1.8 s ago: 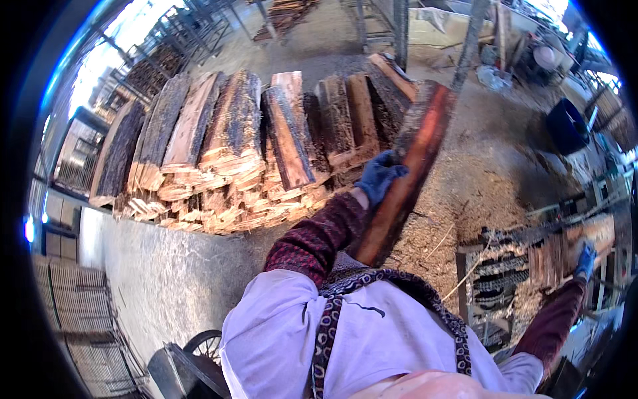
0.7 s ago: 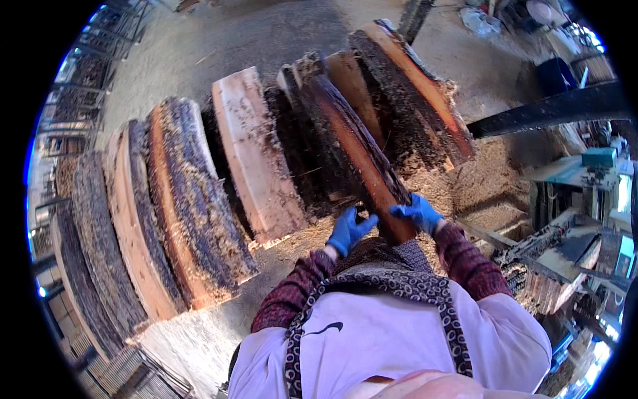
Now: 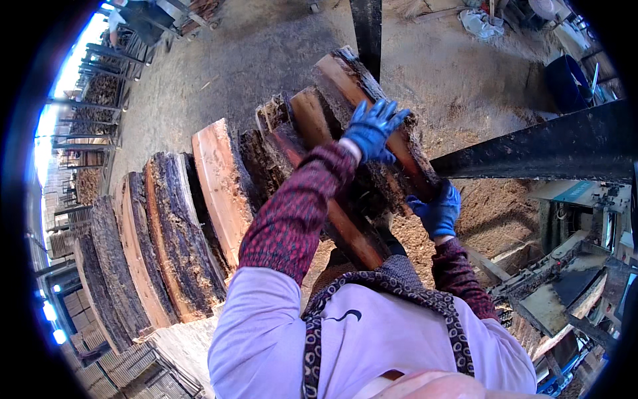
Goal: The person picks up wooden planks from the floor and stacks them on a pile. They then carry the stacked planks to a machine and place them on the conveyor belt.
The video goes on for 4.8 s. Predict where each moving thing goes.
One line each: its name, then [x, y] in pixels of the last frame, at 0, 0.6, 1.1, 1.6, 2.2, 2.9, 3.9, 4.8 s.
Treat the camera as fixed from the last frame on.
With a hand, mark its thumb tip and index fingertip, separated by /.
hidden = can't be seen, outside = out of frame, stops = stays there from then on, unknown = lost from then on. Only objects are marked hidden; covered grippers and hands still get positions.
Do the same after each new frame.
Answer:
narrow red-orange bark slab: [384, 125] [362, 153] [297, 191] stops
wide tan plank with bark edge: hidden [394, 155] [385, 136] [380, 137] [378, 283] [574, 316] [576, 301] [576, 301]
bundle of tan bark-edged planks: hidden hidden hidden hidden [360, 145] [360, 145] [356, 124] [367, 205]
left hand: [392, 152]/[408, 110] [303, 146]/[312, 136] [345, 185]/[325, 159] [366, 157]/[374, 153] [377, 296]/[385, 281] [457, 349]/[474, 335] [338, 128]/[349, 134] [403, 198]/[423, 195]
right hand: [411, 198]/[441, 178] [469, 212]/[477, 202] [430, 183]/[433, 176] [414, 202]/[427, 185] [400, 288]/[412, 258] [571, 331]/[573, 326] [407, 169]/[410, 164] [412, 332]/[424, 311]

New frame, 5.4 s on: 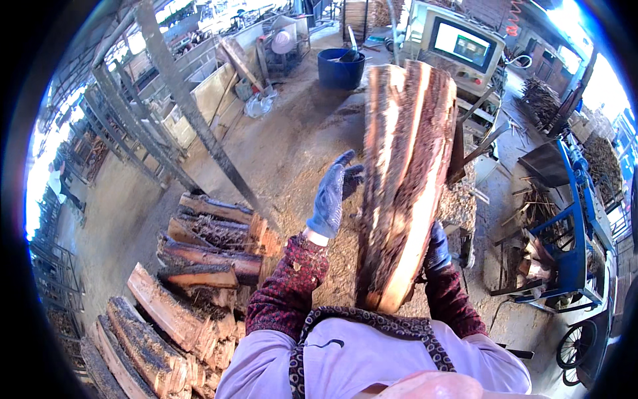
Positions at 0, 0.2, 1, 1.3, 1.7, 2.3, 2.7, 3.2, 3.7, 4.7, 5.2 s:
bundle of tan bark-edged planks: [407, 185] [442, 145] [430, 117] [432, 115] [444, 122] [445, 127] [442, 142] [442, 142] [442, 142] hidden hidden
bark slab with yellow-orange face: [427, 199] [451, 157] [445, 114] [448, 110] [487, 153] [554, 253] hidden hidden hidden hidden hidden
wide pale pink plank: [169, 307] [169, 307] [169, 307] [169, 307] [169, 307] [169, 307] [169, 307] [182, 296] [184, 294] [417, 195] [450, 108]
dark-edged slab with bright orange face: hidden hidden hidden hidden hidden hidden hidden hidden hidden [343, 214] [250, 271]
left hand: [345, 167]/[354, 157] [426, 157]/[420, 127] [426, 162]/[442, 140] [443, 165]/[458, 130] [459, 186]/[461, 156] [456, 160]/[455, 133] [399, 250]/[393, 231] [210, 335]/[211, 331] [215, 330]/[220, 318] [334, 247]/[331, 234] [231, 266]/[231, 263]
right hand: [436, 218]/[419, 206] [468, 149]/[454, 145] [445, 124]/[450, 136] [447, 118]/[458, 129] [503, 186]/[503, 182] [502, 256]/[501, 260] [407, 300]/[406, 301] [250, 299]/[250, 301] [214, 305]/[216, 306] [427, 218]/[435, 202] [444, 129]/[449, 118]

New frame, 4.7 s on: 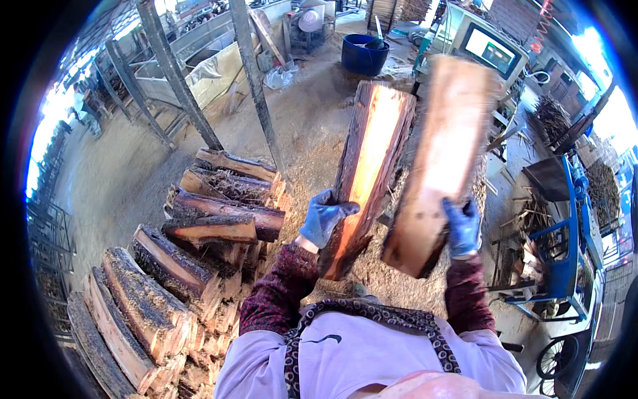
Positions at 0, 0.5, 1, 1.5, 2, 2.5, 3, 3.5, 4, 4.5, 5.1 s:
wide pale pink plank: [441, 165] [467, 100] [462, 112] [462, 112] [462, 112] [462, 112] [462, 112] [462, 112] [462, 112] hidden hidden
dark-edged slab with bright orange face: [367, 175] [253, 232] [208, 221] stops
narrow bark slab with pale face: [174, 261] [174, 261] [174, 261] [162, 244] [226, 207] [221, 205] [211, 212] stops
bundle of brown bark-edged planks: hidden hidden hidden hidden [162, 253] [162, 253] [170, 265] [165, 267] [230, 284] [455, 148] [445, 105]
left hand: [352, 208]/[349, 196] [234, 225]/[234, 223] [230, 258]/[212, 253] [210, 273]/[195, 271] [222, 217]/[218, 214] [215, 211]/[217, 202] [220, 311]/[217, 310] [224, 321]/[230, 315] [232, 299]/[245, 286] [436, 195]/[432, 160] [226, 341]/[211, 344]
right hand: [446, 190]/[453, 178] [459, 120]/[464, 110] [254, 249]/[245, 228] [203, 263]/[210, 259] [288, 275]/[286, 262] [302, 246]/[298, 239] [202, 265]/[206, 260] [194, 276]/[201, 278] [290, 311]/[288, 299] [471, 186]/[466, 176] [313, 176]/[305, 148]

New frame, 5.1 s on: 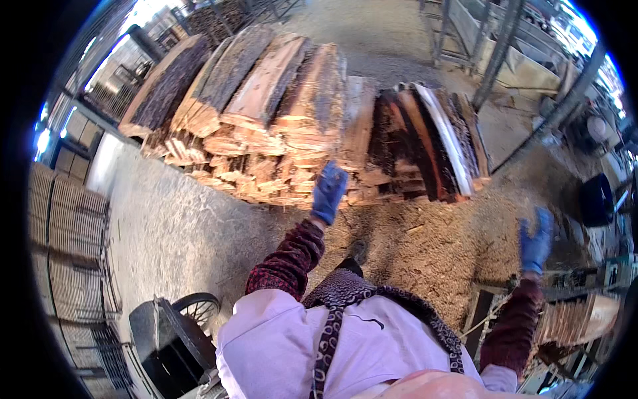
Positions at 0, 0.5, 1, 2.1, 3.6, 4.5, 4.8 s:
thick sawdust-covered bark slabs: [314, 100] [311, 88] [320, 74] [611, 308] [574, 263] stops
long orange-faced slab with dark bark: hidden hidden hidden hidden [353, 123] [366, 142] [431, 106]
smooth cream-faced plank: hidden hidden hidden [359, 108] [359, 108] [384, 129] [541, 166]
left hand: [346, 177]/[336, 162] [299, 137]/[284, 118] [328, 134]/[313, 109] [609, 306]/[622, 284] [347, 167]/[352, 170] [343, 207]/[348, 199] [377, 175]/[380, 162]
right hand: [529, 216]/[544, 201] [340, 150]/[355, 117] [362, 103]/[357, 97] [607, 310]/[604, 308] [395, 157]/[409, 157] [396, 163]/[397, 162] [514, 232]/[525, 225]

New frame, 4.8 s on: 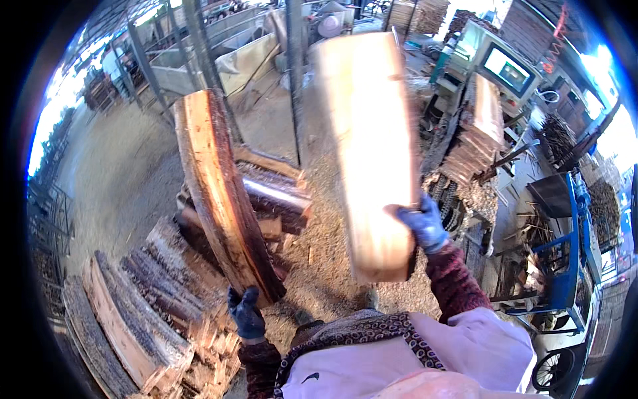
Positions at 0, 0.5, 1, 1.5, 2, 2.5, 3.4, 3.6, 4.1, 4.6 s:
long orange-faced slab with dark bark: [224, 195] [268, 222] [282, 233] [216, 248] stops
smooth cream-faced plank: [371, 155] [484, 89] [469, 107] hidden hidden hidden hidden hidden hidden hidden
thick knotty pink plank bundle: [115, 324] [115, 324] [115, 324] [115, 324] [115, 324] [115, 324] [102, 305] [160, 286] [467, 154] [453, 120]
left hand: [250, 294]/[239, 281] [294, 299]/[284, 288] [234, 268]/[220, 251] [212, 317]/[213, 313] [209, 314]/[214, 307] [218, 300]/[224, 296] [132, 354]/[136, 329] [135, 294]/[149, 273] [471, 174]/[452, 110] [269, 278]/[268, 274]
right hand: [396, 216]/[396, 198] [485, 89]/[489, 85] [299, 205]/[278, 193] [227, 222]/[227, 214] [213, 278]/[212, 297] [203, 290]/[212, 302] [112, 271]/[116, 280] [176, 278]/[165, 254] [477, 198]/[474, 172] [450, 83]/[455, 75]

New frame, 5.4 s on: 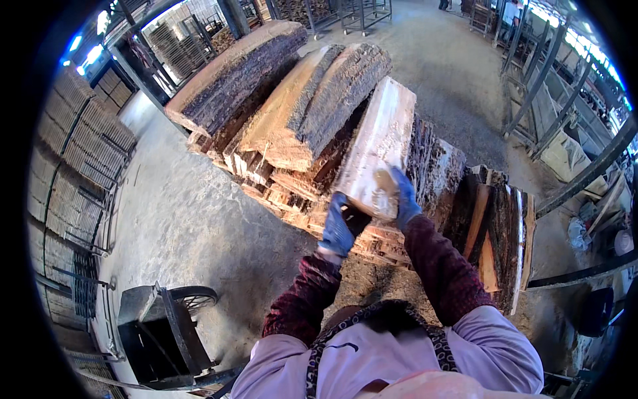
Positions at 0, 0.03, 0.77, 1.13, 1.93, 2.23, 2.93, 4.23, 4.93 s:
gray bark-topped slab bundle: [319, 103] [319, 103] [470, 255] [547, 348] hidden hidden hidden hidden hidden
rough golden split slab: hidden hidden hidden hidden hidden hidden outside [503, 244] [503, 244]
whitish flat plank: [379, 148] [385, 142] [424, 168] [424, 168] [424, 168] [424, 168] [424, 168] [428, 188] [440, 209]
left hand: [341, 189]/[358, 186] [342, 190]/[360, 189] [457, 245]/[465, 238] [527, 342]/[550, 309] [507, 375]/[517, 366] [483, 342]/[489, 333] outside [405, 163]/[410, 134] [422, 194]/[419, 185]
right hand: [401, 169]/[391, 164] [403, 165]/[391, 162] [475, 297]/[470, 282] [517, 354]/[538, 352] unknown

